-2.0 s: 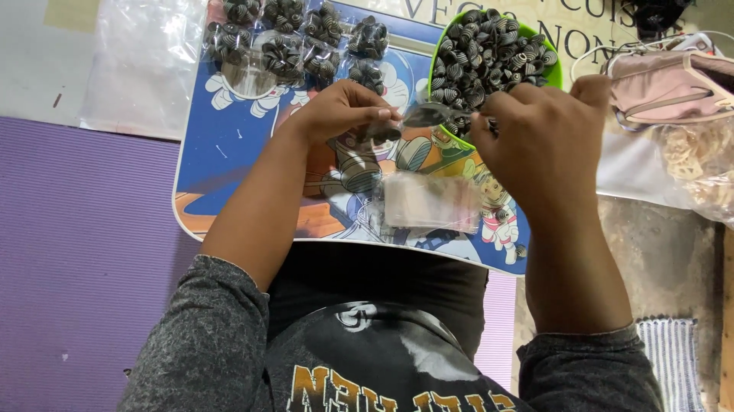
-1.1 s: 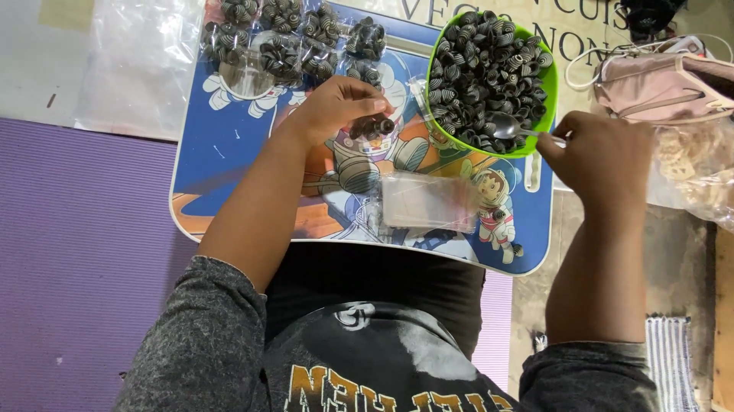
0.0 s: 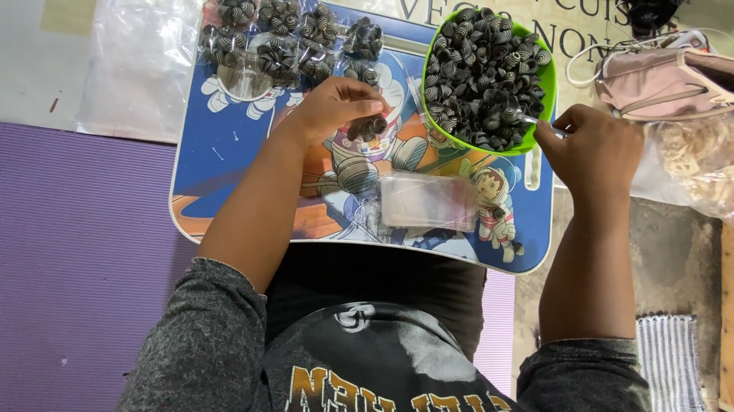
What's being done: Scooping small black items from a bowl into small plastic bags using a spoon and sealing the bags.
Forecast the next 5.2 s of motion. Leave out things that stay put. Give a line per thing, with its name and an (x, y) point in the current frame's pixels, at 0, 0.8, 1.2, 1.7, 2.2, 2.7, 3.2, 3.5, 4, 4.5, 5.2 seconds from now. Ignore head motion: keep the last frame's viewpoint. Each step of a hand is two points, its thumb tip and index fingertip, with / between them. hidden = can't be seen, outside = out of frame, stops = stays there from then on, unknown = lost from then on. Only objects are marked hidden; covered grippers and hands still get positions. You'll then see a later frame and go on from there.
metal spoon: (532, 120) (470, 109) (447, 104) (466, 89) (432, 120) (381, 72) (411, 62) (403, 62) (397, 70) (398, 84) (409, 56)
left hand: (377, 108)/(384, 103) (378, 109)/(385, 104) (375, 104)/(384, 99) (380, 106)/(388, 101) (379, 110)/(385, 101) (378, 110)/(380, 104) (381, 107)/(384, 103) (376, 102)/(379, 101) (375, 103)/(378, 100) (377, 100)/(382, 103) (376, 137)/(392, 108)
right hand: (544, 121)/(563, 128) (494, 111)/(513, 117) (468, 113)/(485, 105) (485, 79)/(503, 97) (453, 114)/(477, 136) (390, 121)/(399, 110) (410, 104)/(415, 99) (414, 105)/(425, 102) (409, 101)/(416, 91) (412, 103)/(408, 98) (424, 84)/(427, 88)

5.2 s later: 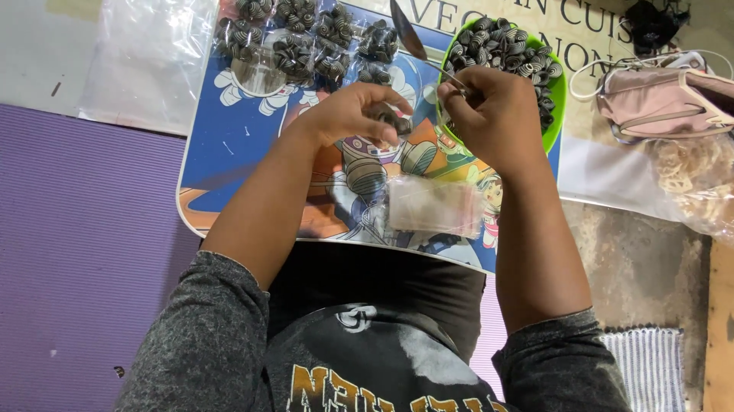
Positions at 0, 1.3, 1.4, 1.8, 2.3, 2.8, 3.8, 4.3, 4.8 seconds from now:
metal spoon: (434, 64) (569, 99) (564, 106) (549, 122) (556, 118) (532, 126) (487, 110) (485, 104) (484, 91)
left hand: (392, 141)/(409, 113) (390, 137)/(399, 114) (392, 138)/(400, 121) (391, 140)/(400, 116) (390, 136)/(398, 109) (392, 142)/(402, 124) (392, 153)/(398, 132) (391, 149)/(401, 126) (394, 142)/(401, 126)
right hand: (447, 93)/(448, 96) (590, 114)/(590, 122) (585, 120)/(582, 131) (568, 131)/(575, 135) (579, 130)/(588, 136) (557, 139)/(561, 141) (514, 106)/(534, 113) (524, 86)/(533, 110) (521, 78)/(524, 93)

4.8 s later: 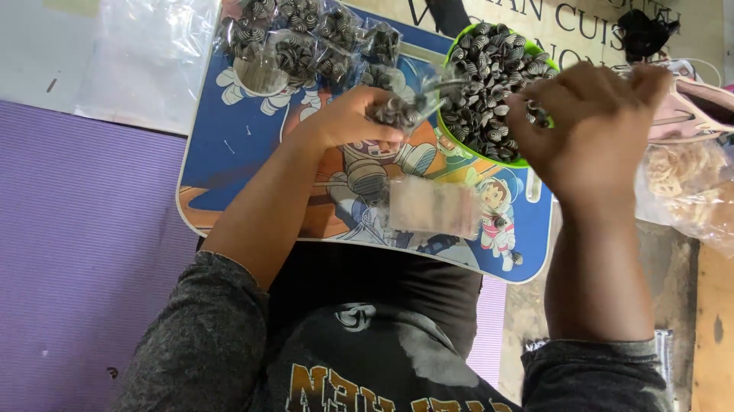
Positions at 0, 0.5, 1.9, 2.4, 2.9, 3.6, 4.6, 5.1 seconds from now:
metal spoon: (487, 92) (518, 136) (516, 150) stops
small clear plastic bag: (400, 110) (398, 89) (411, 137) (399, 143) (391, 136) (384, 140) (385, 134) (386, 117)
left hand: (398, 141)/(405, 126) (400, 120)/(415, 75) (408, 127)/(416, 121) (403, 124)/(405, 121) (391, 118)/(387, 112) (375, 112)/(380, 112) (378, 124)/(377, 108) (370, 123)/(369, 103)
right hand: (526, 78)/(528, 93) (541, 152)/(550, 153) (449, 124)/(435, 133) (423, 137)/(415, 133) (413, 129)/(404, 132) (413, 131)/(401, 119) (416, 138)/(397, 125) (420, 132)/(409, 110)

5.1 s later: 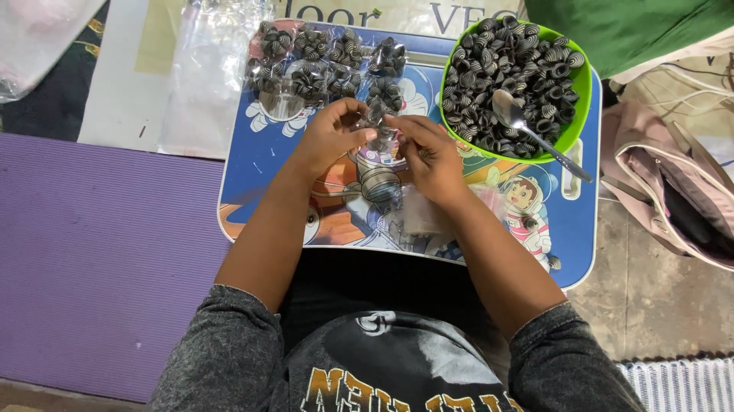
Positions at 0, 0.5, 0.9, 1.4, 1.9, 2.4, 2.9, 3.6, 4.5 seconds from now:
small clear plastic bag: (377, 126) (372, 104) (368, 102) (292, 39) (287, 45) (291, 58) stops
small clear plastic bag: hidden hidden hidden hidden hidden hidden (431, 213) (443, 206) (393, 172)
left hand: (369, 133)/(367, 114) (361, 116)/(356, 101) (357, 109)/(349, 96) (288, 51)/(284, 34) (290, 77)/(307, 59) (430, 255)/(437, 242) (436, 240)/(443, 223) (434, 233)/(430, 229) (376, 132)/(384, 126)
right hand: (409, 134)/(388, 117) (403, 144)/(409, 94) (390, 158)/(391, 143) (393, 157)/(393, 145) (392, 156)/(392, 142) (396, 146)/(398, 140) (417, 139)/(405, 149) (613, 181)/(562, 175) (426, 143)/(421, 140)

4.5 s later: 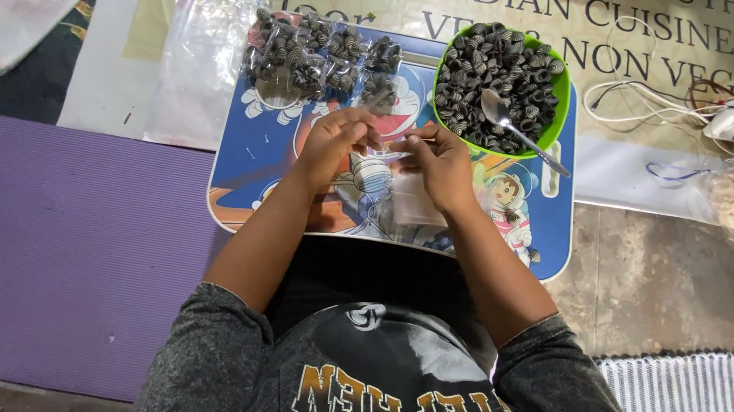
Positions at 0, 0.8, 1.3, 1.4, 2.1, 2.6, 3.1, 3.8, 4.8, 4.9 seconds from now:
small clear plastic bag: (380, 167) (377, 175) (376, 182) (373, 180) (378, 173) (376, 162) (378, 159) (377, 159) (382, 150) (384, 149)
left hand: (364, 126)/(372, 121) (384, 160)/(370, 170) (381, 151)/(374, 160) (378, 147)/(372, 152) (370, 143)/(392, 154) (376, 144)/(363, 106) (391, 156)/(380, 113) (389, 151)/(385, 122) (398, 153)/(386, 120) (395, 152)/(386, 122)
right hand: (413, 139)/(408, 136) (391, 144)/(406, 119) (390, 158)/(393, 156) (387, 153)/(388, 152) (397, 158)/(390, 156) (395, 165)/(385, 146) (392, 174)/(383, 147) (389, 156)/(386, 150) (394, 137)/(388, 143) (402, 133)/(398, 134)

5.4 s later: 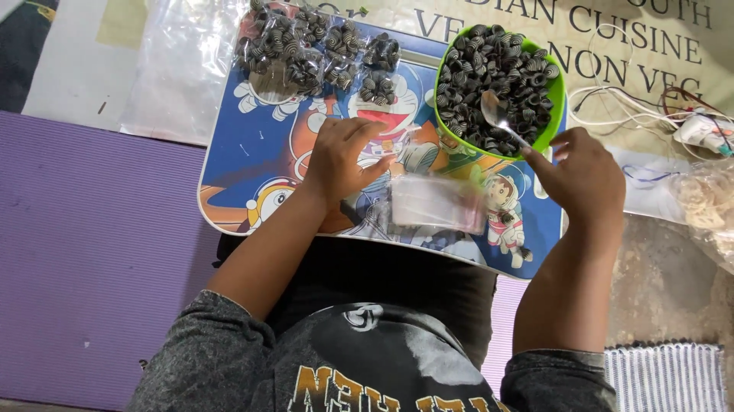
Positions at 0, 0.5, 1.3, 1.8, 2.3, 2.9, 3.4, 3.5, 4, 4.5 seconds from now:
metal spoon: (517, 137) (544, 123) (602, 117) (592, 119) (606, 121) (553, 126) (540, 130) (530, 129) (549, 123) (506, 138)
small clear plastic bag: (388, 145) (388, 146) (390, 148) (389, 159) (391, 152) (400, 147) stops
left hand: (391, 155)/(384, 128) (391, 155)/(383, 125) (393, 164)/(382, 130) (381, 152)/(380, 145) (377, 143)/(382, 142) (385, 153)/(390, 145) (385, 156)/(392, 143) (387, 150)/(394, 138) stops
right hand: (530, 153)/(559, 150) (570, 139)/(577, 138) (631, 117)/(617, 127) (630, 119)/(612, 129) (638, 120)/(623, 127) (581, 125)/(563, 132) (569, 125)/(551, 140) (559, 125)/(540, 141) (578, 119)/(554, 133) (541, 128)/(525, 147)

